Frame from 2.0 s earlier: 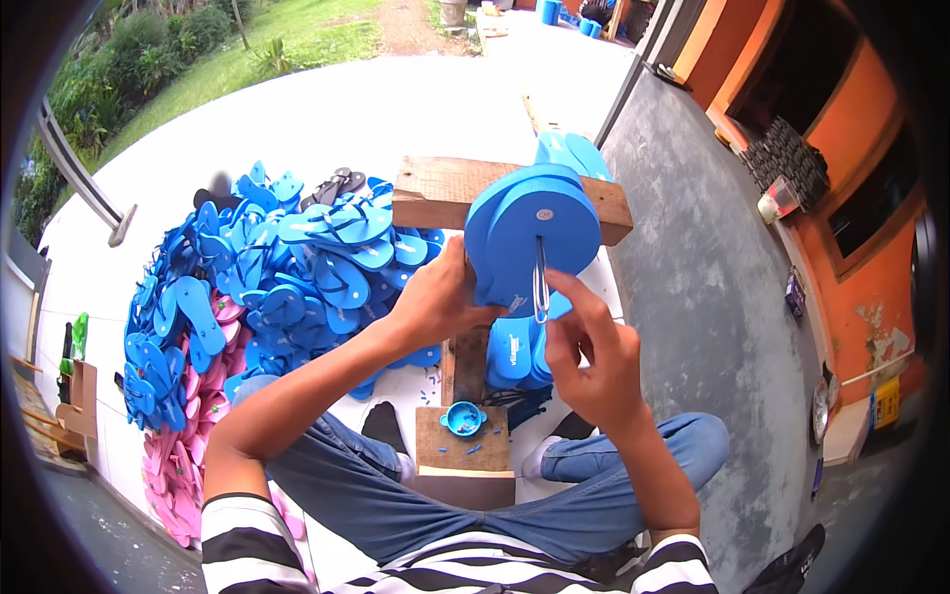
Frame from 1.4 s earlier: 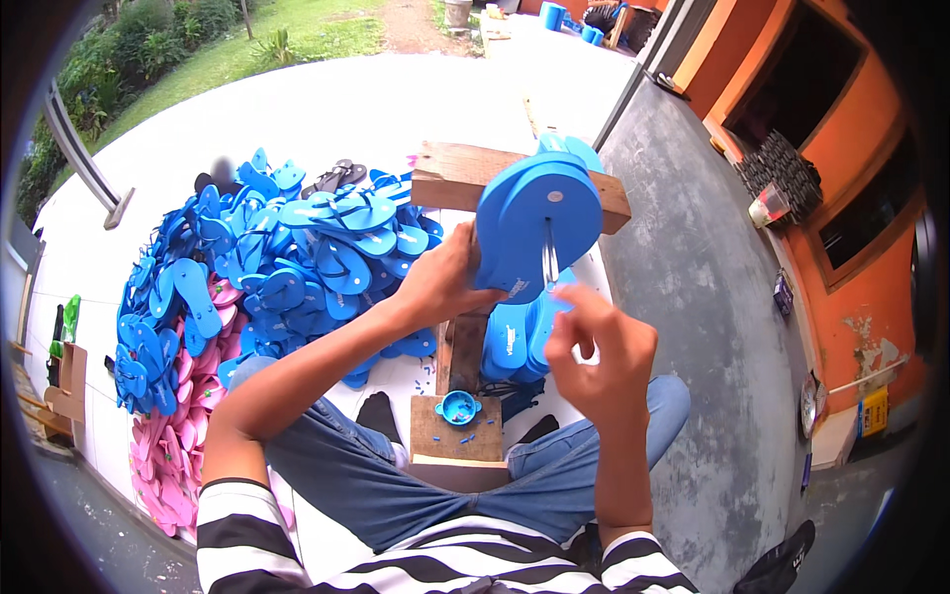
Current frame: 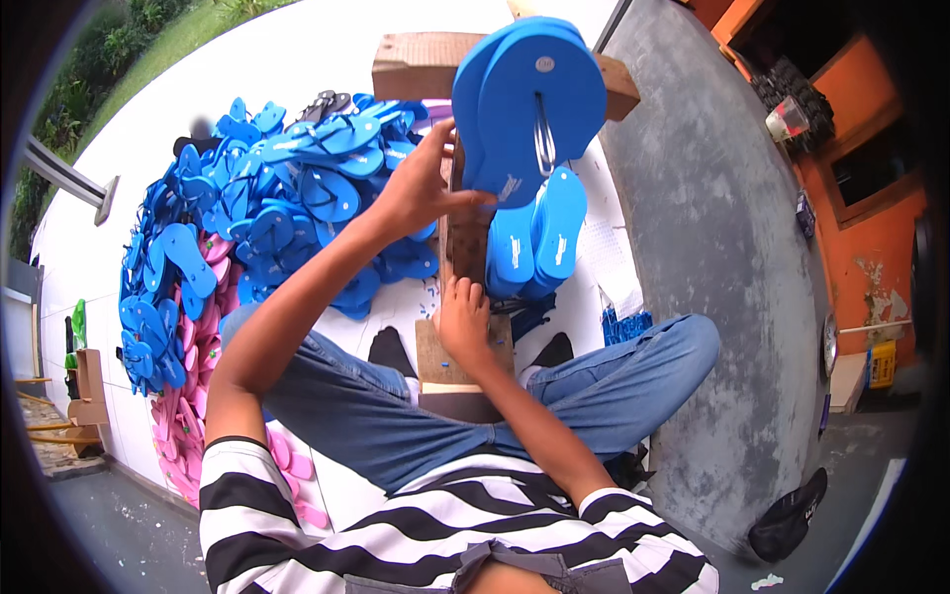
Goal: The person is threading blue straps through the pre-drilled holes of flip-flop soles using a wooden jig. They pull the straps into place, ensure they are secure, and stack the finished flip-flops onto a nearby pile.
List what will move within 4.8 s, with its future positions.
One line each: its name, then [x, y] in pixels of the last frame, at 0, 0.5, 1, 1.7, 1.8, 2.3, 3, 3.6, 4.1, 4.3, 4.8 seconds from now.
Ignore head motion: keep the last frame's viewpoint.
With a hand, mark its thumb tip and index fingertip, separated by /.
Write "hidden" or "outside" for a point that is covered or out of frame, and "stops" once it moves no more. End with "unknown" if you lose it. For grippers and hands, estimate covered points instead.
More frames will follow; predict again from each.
blue flip-flop strap: hidden hidden hidden [530, 314] [533, 312] [551, 320] [492, 308] [445, 295] [466, 313] [505, 373] [637, 365]
blue flip-flop strap: hidden hidden hidden hidden hidden [540, 326] [502, 316] [457, 320] [460, 334] [449, 362] [363, 325]
bundle of dark blue straps: [531, 315] [531, 315] [545, 313] [535, 330] [537, 329] [571, 331] [535, 336] [535, 329] [563, 312] stops
left hand: [493, 201]/[465, 119] [470, 355]/[464, 322] [467, 342]/[468, 324] [488, 313]/[486, 305] [493, 315]/[492, 307] [527, 332]/[531, 309] [474, 269]/[487, 298] [433, 212]/[451, 251] [468, 284]/[474, 294] [451, 318]/[450, 324] [345, 225]/[357, 243]
right hand: [440, 308]/[451, 278] [540, 321]/[540, 318] [517, 319]/[515, 313] [553, 321]/[556, 326] [563, 322]/[565, 325] [598, 304]/[600, 328] [508, 347]/[508, 335] [537, 342]/[538, 323] [476, 312]/[479, 305] [541, 360]/[540, 364] [668, 337]/[669, 339]

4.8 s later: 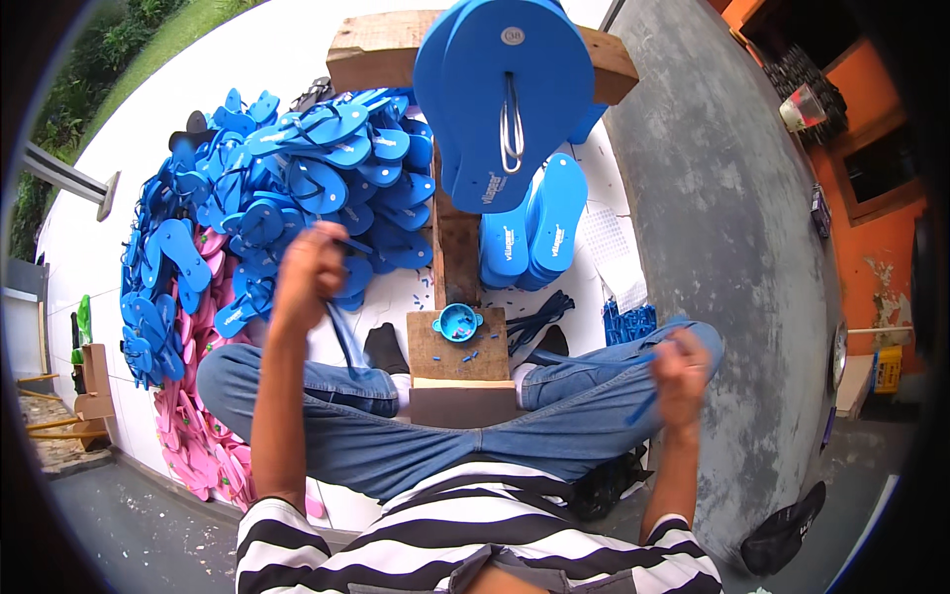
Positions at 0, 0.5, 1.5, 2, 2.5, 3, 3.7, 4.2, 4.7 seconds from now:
blue flip-flop strap: [631, 371] [549, 329] [407, 300] [426, 293] [418, 300] [489, 287] [517, 190] [533, 204] [509, 158]
blue flip-flop strap: [341, 327] [443, 413] [481, 395] stops
left hand: [324, 223]/[337, 240] [505, 389]/[507, 371] [367, 239]/[380, 215] [382, 238]/[386, 218] [411, 255]/[408, 230] [494, 286]/[440, 206] [422, 125]/[410, 77] [462, 73]/[487, 12] [479, 78]/[497, 18]
right hand: [666, 343]/[667, 345] [547, 315]/[539, 320] [439, 326]/[441, 311] [472, 294]/[446, 318] [473, 286]/[469, 272] [461, 288]/[450, 258] [516, 210]/[525, 187] [519, 208]/[526, 189] [527, 188]/[526, 150]

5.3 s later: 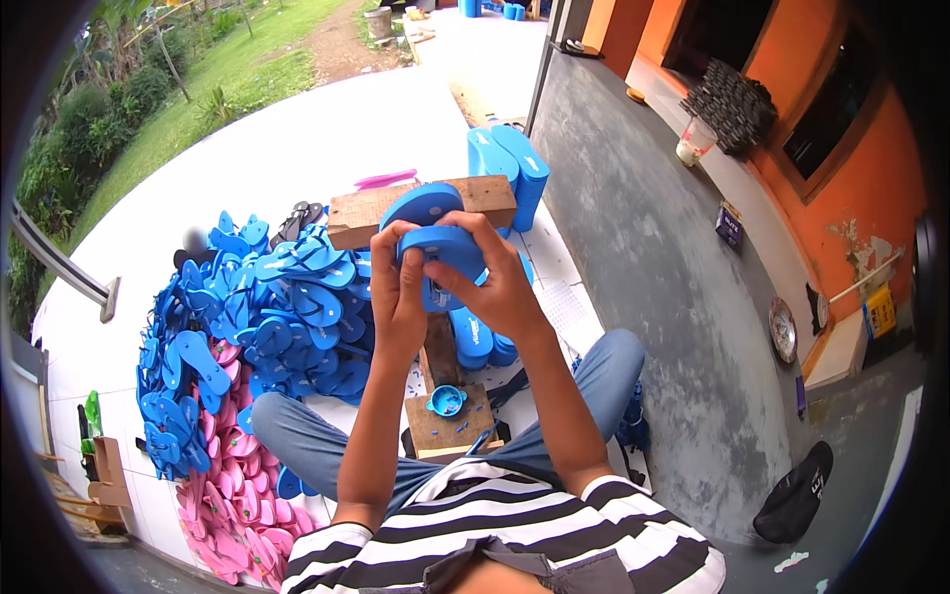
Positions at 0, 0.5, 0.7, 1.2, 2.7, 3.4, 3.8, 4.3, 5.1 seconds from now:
blue flip-flop sole: [445, 255] [447, 272] [446, 300] [450, 374] [461, 305] [447, 227] [447, 238] stops
blue flip-flop strap: hidden hidden hidden [470, 391] [463, 351] [458, 329] [455, 341] [466, 328] [458, 347]
left hand: [414, 252]/[416, 231] [422, 258]/[422, 236] [419, 279]/[419, 263] [440, 380]/[428, 357] [442, 323]/[419, 296] [430, 255]/[417, 243] [444, 305]/[442, 288] [446, 353]/[438, 334] [465, 345]/[460, 331]
right hand: [429, 269]/[444, 220] [434, 283]/[445, 234] [432, 308]/[455, 259] [464, 404]/[477, 389] [454, 328]/[476, 272] [446, 253]/[511, 207] [456, 261]/[506, 220] [462, 342]/[474, 328] [485, 332]/[476, 316]

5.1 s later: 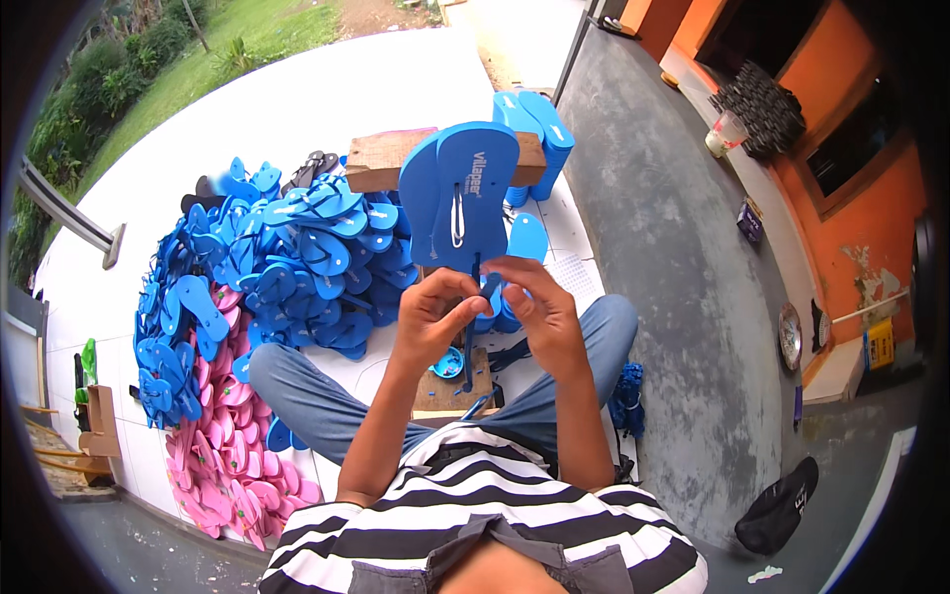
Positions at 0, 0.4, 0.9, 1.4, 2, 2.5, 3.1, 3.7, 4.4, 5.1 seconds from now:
blue flip-flop sole: [472, 196] [472, 196] [469, 188] [473, 195] [481, 213] [495, 392] [453, 355] [452, 332] [455, 238] [446, 200]
blue flip-flop strap: [472, 304] [474, 291] [471, 308] [468, 281] [476, 303] hidden hidden [458, 381] [435, 365] [424, 236]
left hand: [478, 303]/[475, 289] [428, 231]/[431, 228] [452, 164]/[444, 133] [467, 183]/[446, 160] [468, 177]/[484, 175] [489, 384]/[487, 369] [457, 334]/[448, 328] [471, 347]/[443, 310] [478, 250]/[425, 189] [460, 355]/[481, 333]
right hand: [503, 291]/[494, 274] [478, 256]/[479, 246] [473, 248]/[467, 253] [477, 221]/[473, 223] [468, 201]/[466, 163] [478, 391]/[484, 355] [447, 374]/[459, 370] [483, 329]/[484, 300] [471, 272]/[488, 259] [431, 378]/[427, 372]

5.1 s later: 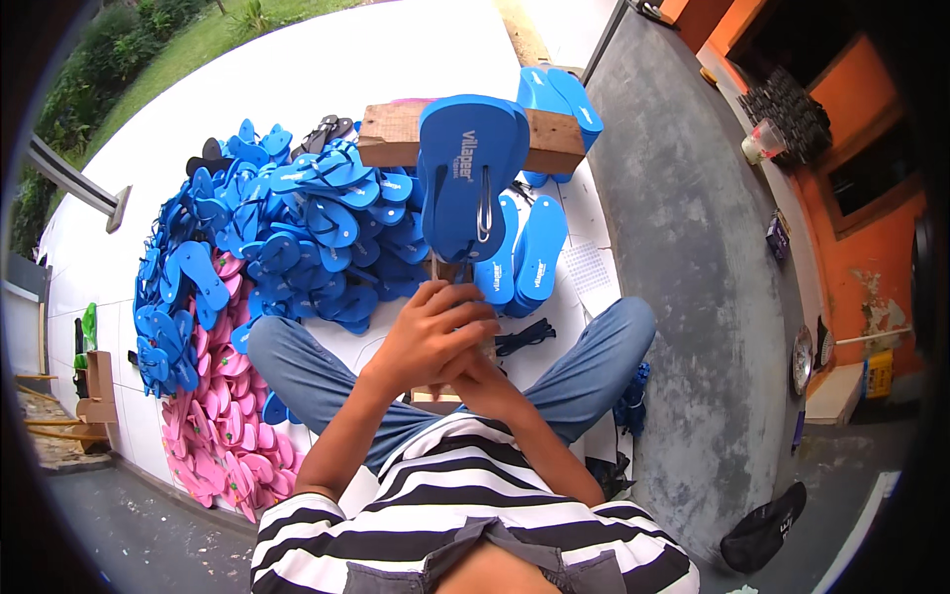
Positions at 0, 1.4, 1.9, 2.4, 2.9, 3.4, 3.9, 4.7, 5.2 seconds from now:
blue flip-flop sole: [469, 178] [469, 180] [469, 202] [477, 217] [474, 464] [477, 376] [471, 322] [577, 302] [522, 343]
blue flip-flop strap: [442, 215] [466, 249] [462, 251] [467, 271] [460, 310] [453, 353] [445, 398] [578, 297] [528, 333]
blue flip-flop strap: [476, 399] [476, 399] [476, 399] [476, 399] [476, 399] hidden hidden hidden [467, 356]
left hand: [471, 347]/[496, 326] [457, 142]/[446, 113] [460, 157]/[444, 138] [466, 156]/[463, 145] [492, 414]/[451, 381] [485, 418]/[466, 402] [448, 344]/[417, 304] [486, 393]/[478, 381] [469, 350]/[471, 342]
right hand: [437, 366]/[433, 358] [496, 236]/[482, 231] [503, 204]/[489, 218] [517, 169]/[487, 147] [482, 382]/[493, 336] [478, 377]/[483, 344] [474, 362]/[478, 319] [577, 314]/[568, 312] [530, 331]/[521, 329]

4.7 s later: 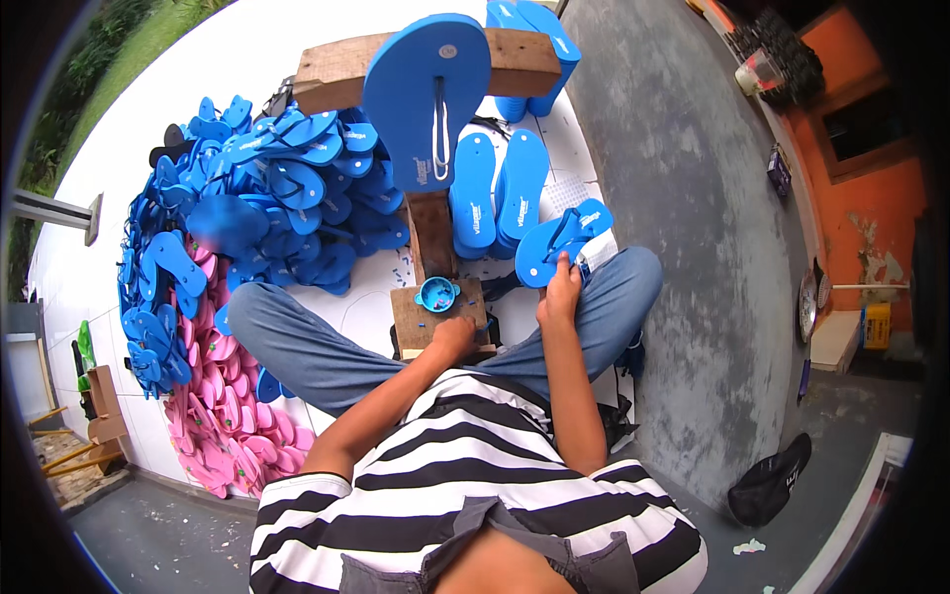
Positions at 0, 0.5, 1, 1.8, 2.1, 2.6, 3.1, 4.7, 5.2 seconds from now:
blue flip-flop sole: [563, 242] [500, 295] stops
blue flip-flop sole: [425, 98] [425, 98] [425, 98] [432, 96] [444, 122] [438, 185] [431, 249] [478, 130] [460, 99]
blue flip-flop strap: [566, 235] [514, 277] [514, 277] [514, 277] [514, 277] hidden hidden hidden hidden
blue flip-flop strap: hidden [447, 307] [430, 285] [419, 207] [467, 268] [465, 413] hidden [410, 200] [404, 224]
left hand: [478, 342]/[468, 330] [452, 300]/[454, 291] [437, 276]/[452, 270] [425, 49]/[413, 27] [449, 92]/[440, 68] [426, 169]/[413, 146] [436, 259]/[417, 222] [440, 126]/[410, 74] [414, 192]/[397, 177]
right hand: [565, 253]/[556, 251] [517, 274]/[508, 272] [450, 242]/[442, 222] [459, 160]/[459, 149] [499, 133]/[512, 100] [455, 165]/[459, 145] [439, 284]/[451, 261] [463, 152]/[531, 82] [459, 189]/[493, 164]

